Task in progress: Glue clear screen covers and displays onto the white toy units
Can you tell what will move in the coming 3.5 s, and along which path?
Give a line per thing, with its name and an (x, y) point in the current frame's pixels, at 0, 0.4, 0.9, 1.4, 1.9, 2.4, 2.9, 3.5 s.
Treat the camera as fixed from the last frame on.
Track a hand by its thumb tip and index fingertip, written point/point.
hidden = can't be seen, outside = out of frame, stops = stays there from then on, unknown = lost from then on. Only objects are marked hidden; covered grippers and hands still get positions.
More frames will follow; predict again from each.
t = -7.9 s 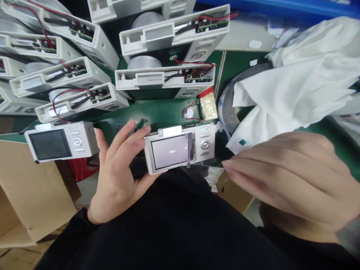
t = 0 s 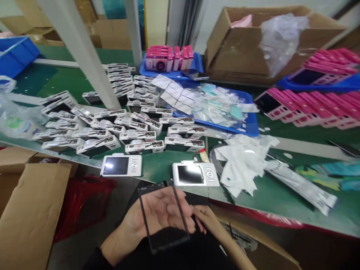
clear black-rimmed screen cover: (164, 216) (154, 196) (153, 185) (174, 173) (195, 163) (195, 161) (196, 153) (195, 154)
white wiping cloth: (239, 165) (239, 165) (239, 165) (262, 162) (255, 165) (253, 162) stops
small white plastic scraper: hidden hidden hidden hidden hidden hidden (219, 137) (229, 154)
left hand: (137, 212)/(177, 196) (135, 197)/(158, 175) (137, 188)/(154, 166) (156, 174)/(177, 160) (174, 163)/(198, 151) (163, 150)/(202, 148) (182, 147)/(201, 148) (184, 149)/(202, 148)
right hand: (179, 207)/(184, 216) (267, 228)/(249, 230) (261, 178)/(257, 184) (290, 160)/(287, 157) (270, 176)/(270, 194) (295, 156)/(288, 148) (219, 137)/(219, 137) (227, 158)/(230, 149)

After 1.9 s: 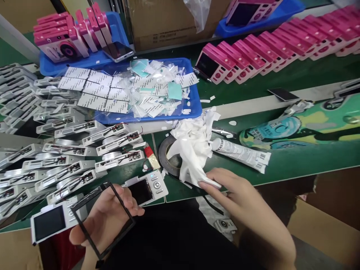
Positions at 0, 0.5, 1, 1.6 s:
clear black-rimmed screen cover: (103, 220) (101, 219) (96, 211) (93, 215)
small white plastic scraper: hidden hidden (165, 130) (144, 185)
left hand: (55, 256)/(113, 191) (34, 246)/(113, 190) (62, 226)/(114, 187) (71, 222)/(114, 190)
right hand: (199, 179)/(207, 191) (210, 158)/(207, 145) (165, 130)/(166, 130) (147, 186)/(139, 183)

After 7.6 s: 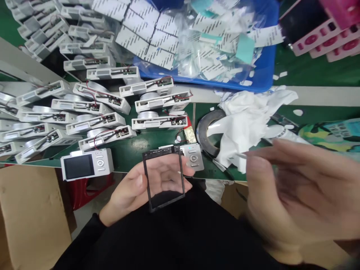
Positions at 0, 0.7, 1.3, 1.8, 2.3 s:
clear black-rimmed screen cover: (164, 178) (145, 173) (170, 161) (231, 120) (223, 138)
white wiping cloth: (239, 131) (245, 133) outside hidden hidden
left hand: (145, 172)/(189, 159) (117, 166)/(154, 148) (130, 154)/(177, 128) (212, 87)/(268, 104) (196, 115)/(248, 115)
right hand: (226, 168)/(231, 149) (254, 152)/(247, 160) unknown

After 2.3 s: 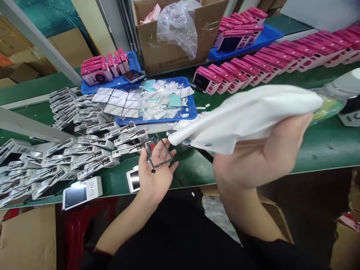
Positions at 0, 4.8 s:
clear black-rimmed screen cover: (158, 153) (104, 229)
white wiping cloth: (242, 116) (166, 199)
left hand: (142, 144)/(162, 139) (104, 214)/(119, 201)
right hand: (297, 111)/(285, 96) (167, 201)/(174, 191)

